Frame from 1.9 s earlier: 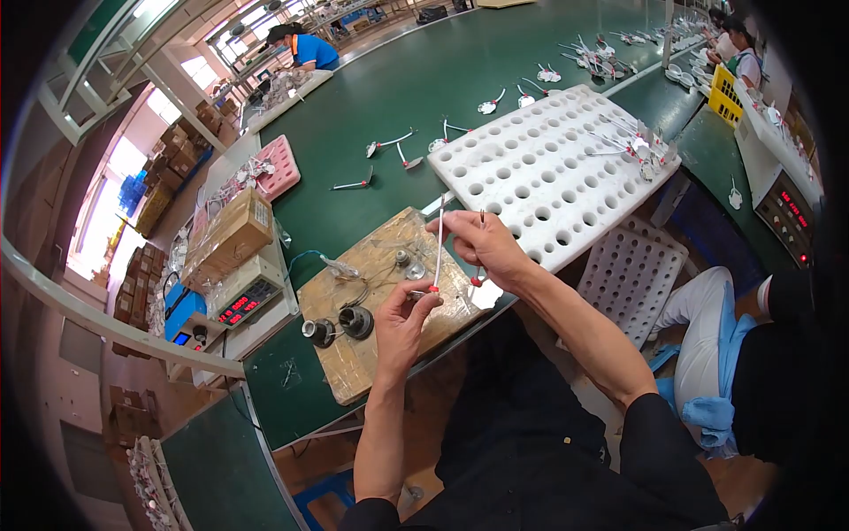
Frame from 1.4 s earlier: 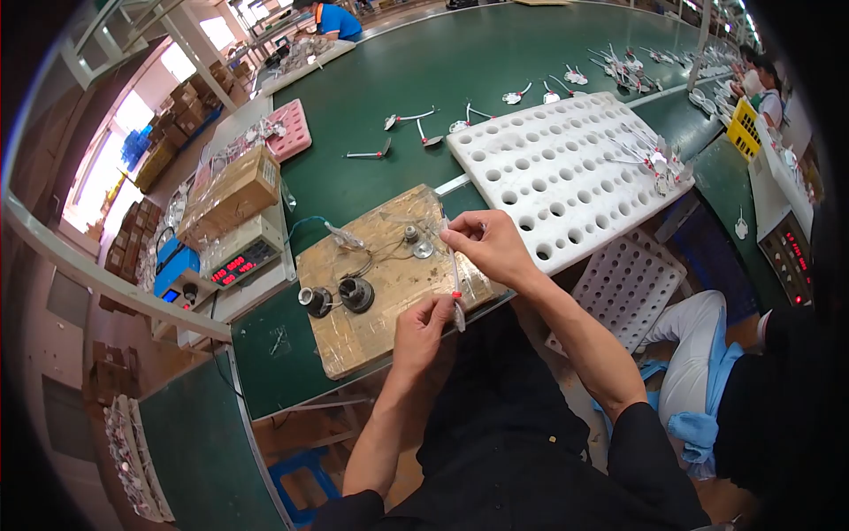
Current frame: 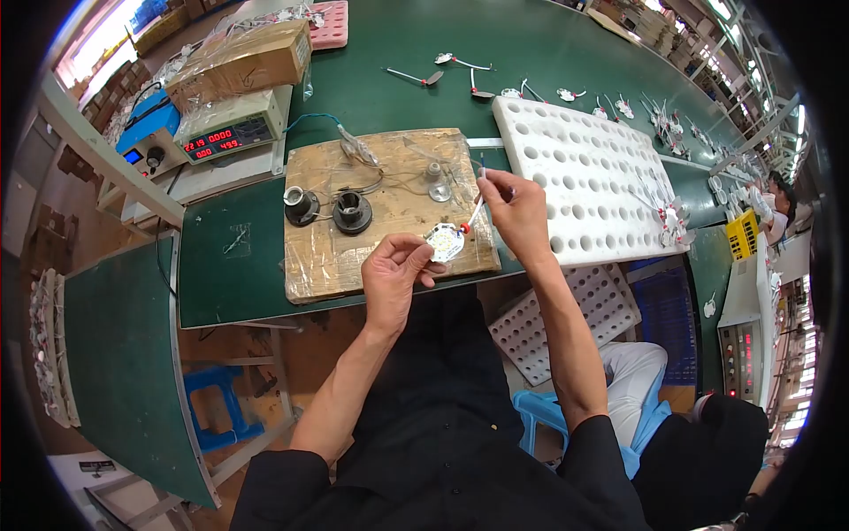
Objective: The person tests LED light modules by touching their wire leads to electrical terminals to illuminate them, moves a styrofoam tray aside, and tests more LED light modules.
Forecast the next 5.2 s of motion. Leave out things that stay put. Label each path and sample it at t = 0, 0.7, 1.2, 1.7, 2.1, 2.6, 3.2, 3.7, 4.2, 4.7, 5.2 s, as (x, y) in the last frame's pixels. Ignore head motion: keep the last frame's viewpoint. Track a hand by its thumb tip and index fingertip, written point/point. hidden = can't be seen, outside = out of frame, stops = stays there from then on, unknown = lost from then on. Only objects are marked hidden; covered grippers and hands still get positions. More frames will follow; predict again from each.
round white LED module with wire lead: (444, 242) (437, 228) (427, 222) (444, 220) (445, 220) (443, 220) (417, 212) (402, 92) stops
round white LED module with wire lead: hidden hidden hidden hidden hidden hidden hidden hidden (537, 286) (531, 306) (490, 268)
left hand: (428, 250)/(422, 231) (416, 239)/(413, 228) (408, 250)/(406, 247) (410, 242)/(406, 237) (409, 241)/(405, 238) (402, 239)/(404, 241) (398, 222)/(395, 222) (490, 172)/(492, 156) (505, 198)/(507, 193) (502, 203)/(501, 204) (475, 264)/(485, 252)
right hand: (482, 180)/(482, 181) (458, 189)/(468, 193) (469, 186)/(467, 187) (471, 175)/(469, 180) (469, 175)/(468, 181) (452, 184)/(469, 181) (458, 182)/(473, 183) (487, 194)/(489, 174) (516, 228)/(513, 216) (520, 227)/(510, 231) (529, 190)/(516, 192)

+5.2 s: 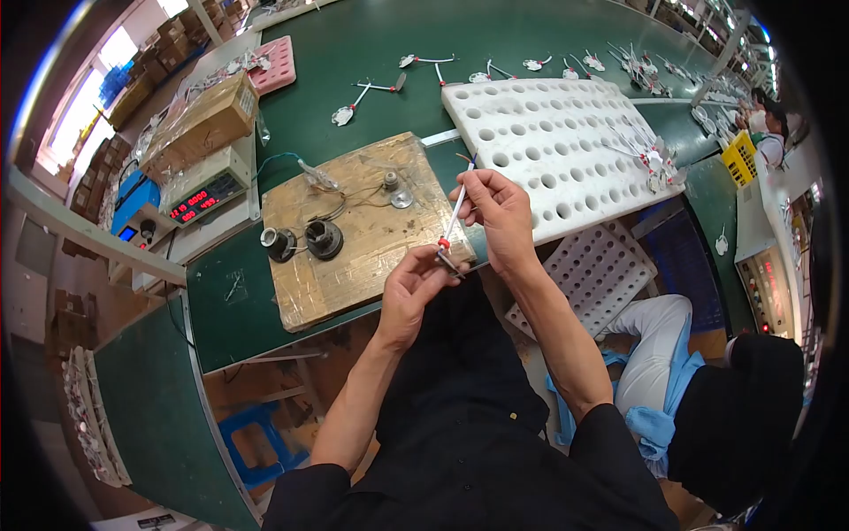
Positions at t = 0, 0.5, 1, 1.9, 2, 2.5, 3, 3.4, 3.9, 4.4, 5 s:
round white LED module with wire lead: (450, 263) (417, 242) (407, 241) (355, 234) (359, 235) (397, 240) (403, 233) (416, 225) (419, 223) (415, 223) (354, 230)
left hand: (433, 262)/(445, 248) (390, 264)/(384, 251) (379, 264)/(381, 254) (355, 250)/(349, 237) (359, 252)/(352, 243) (377, 255)/(368, 249) (376, 254)/(370, 257) (374, 255)/(370, 250) (370, 258)/(365, 253) (366, 255)/(366, 258) (353, 241)/(352, 240)
right hand: (468, 176)/(458, 181) (433, 194)/(433, 188) (415, 199)/(418, 196) (405, 183)/(408, 181) (407, 187)/(413, 187) (411, 191)/(414, 190) (421, 190)/(426, 188) (420, 187)/(432, 190) (413, 189)/(424, 188) (414, 187)/(423, 192) (389, 181)/(399, 180)

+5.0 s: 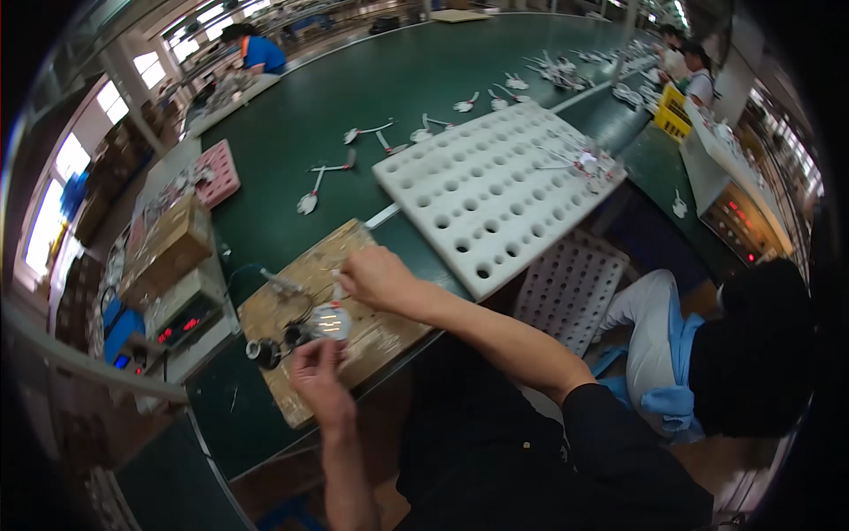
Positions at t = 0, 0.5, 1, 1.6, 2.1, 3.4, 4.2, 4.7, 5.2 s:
round white LED module with wire lead: (329, 323) (290, 214) stops
bunch of wired LED modules: (586, 161) (586, 161) (591, 159) (596, 149) (593, 157) (523, 156) (510, 165) (558, 133) (589, 165)
left hand: (327, 342)/(326, 340) (281, 244)/(279, 237) (309, 259)/(311, 255) (342, 249)/(342, 248) (331, 261)/(331, 261) (387, 250)/(389, 246) (425, 236)/(427, 233) (481, 302)/(488, 274) (487, 306)/(490, 278)
right hand: (345, 277)/(353, 273) (540, 171)/(531, 145) (566, 163)/(563, 158) (570, 119)/(575, 120) (557, 129)/(579, 138) (523, 142)/(524, 137) (495, 149)/(500, 132) (528, 126)/(544, 124) (571, 173)/(583, 164)

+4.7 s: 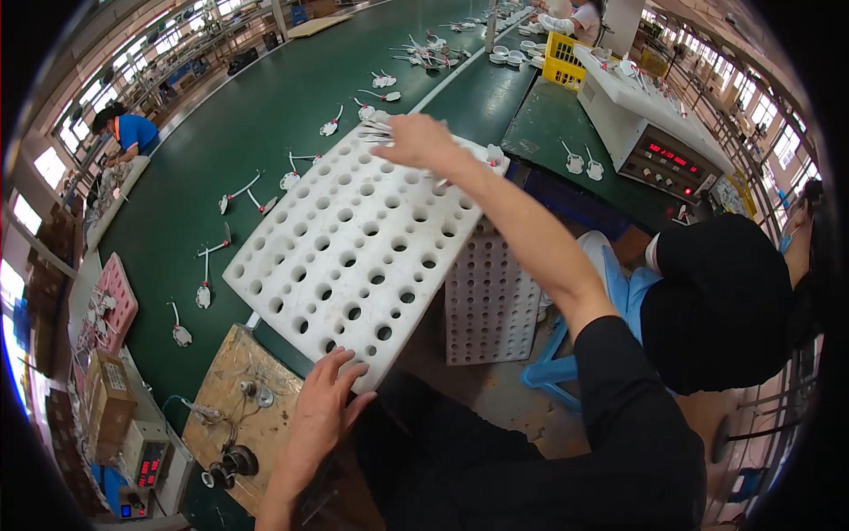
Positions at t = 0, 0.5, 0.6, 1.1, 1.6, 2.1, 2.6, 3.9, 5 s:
white styrofoam tray with holes: (361, 246) (359, 240) (362, 237) (345, 237) (342, 232) (171, 162) (74, 240) (79, 302) (79, 302)
bunch of wired LED modules: (411, 149) (466, 165) (467, 167) (423, 178) (481, 80) (373, 114) (274, 116) (255, 269) (284, 369)
left hand: (370, 395)/(364, 368) (381, 390)/(371, 365) (383, 389)/(372, 365) (380, 380)/(366, 351) (309, 322)/(303, 304) (80, 251)/(76, 226) (30, 296)/(25, 283) (227, 273)/(198, 242) (296, 415)/(293, 396)
right hand: (374, 154)/(396, 141) (448, 182)/(460, 164) (448, 180)/(460, 167) (397, 144)/(418, 157) (502, 43)/(490, 49) (379, 74)/(385, 97) (273, 88)/(281, 106) (235, 271)/(239, 272) (263, 393)/(250, 386)

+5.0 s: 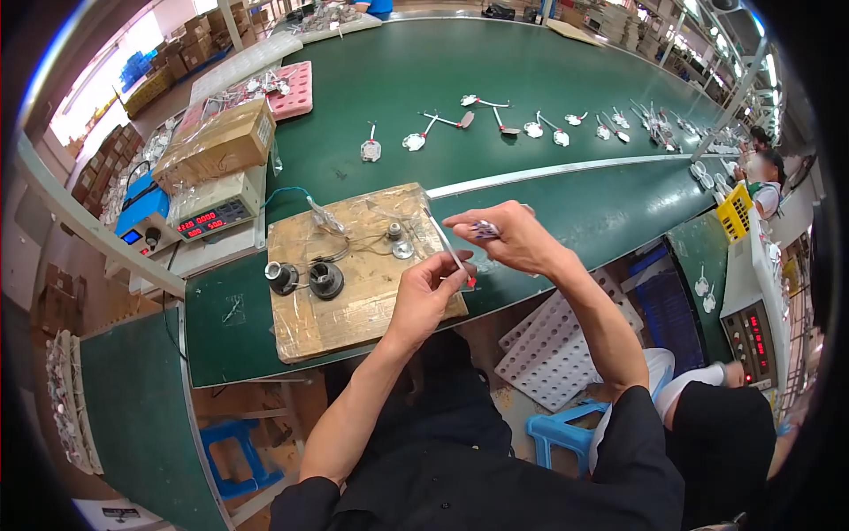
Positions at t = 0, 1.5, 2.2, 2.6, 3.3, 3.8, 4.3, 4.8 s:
bunch of wired LED modules: (501, 231) (459, 282) (480, 256) (459, 248) (451, 244) (444, 228) stops
round white LED module with wire lead: (464, 279) (458, 293) (455, 283) (443, 275) (429, 264) (439, 257) stops
left hand: (468, 272)/(471, 259) (416, 278)/(420, 279) (440, 300)/(433, 268) (413, 294)/(411, 284) (394, 285)/(399, 276) (395, 290)/(394, 281) (395, 295)/(393, 291) (385, 293)/(383, 292)
right hand: (464, 235)/(452, 222) (447, 282)/(443, 274) (444, 219)/(449, 228) (439, 242)/(448, 246) (420, 244)/(428, 235) (426, 223)/(439, 221) (422, 228)/(431, 223) (425, 228)/(431, 229)

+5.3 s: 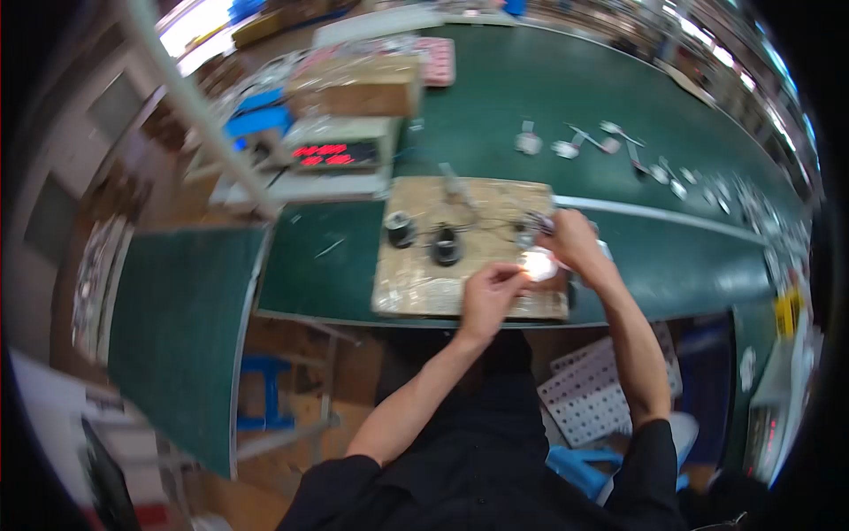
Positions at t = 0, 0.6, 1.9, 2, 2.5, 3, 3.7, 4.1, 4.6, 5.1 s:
bunch of wired LED modules: (570, 243) (607, 264) (604, 288) (604, 284) (589, 289) (582, 291) (584, 264) (577, 268) stops
round white LED module with wire lead: (537, 264) (464, 129) stops
round white LED module with wire lead: hidden hidden (560, 295) (561, 300) (567, 313) (564, 322) (549, 296) (524, 271) (528, 279) (521, 278)
left hand: (520, 279)/(518, 276) (576, 242)/(580, 231) (552, 297)/(558, 293) (553, 300)/(558, 297) (543, 268)/(539, 256) (544, 236)/(546, 241) (543, 297)/(536, 267) (505, 272)/(509, 264) (512, 282)/(511, 270) (507, 282)/(510, 274)
right hand: (544, 230)/(557, 238) (618, 218)/(603, 225) (596, 231)/(578, 251) (596, 229)/(579, 244) (566, 246)/(565, 257) (555, 251)/(557, 260) (573, 217)/(567, 224) (561, 226)/(565, 233) (552, 229)/(556, 231) (543, 240)/(554, 242)

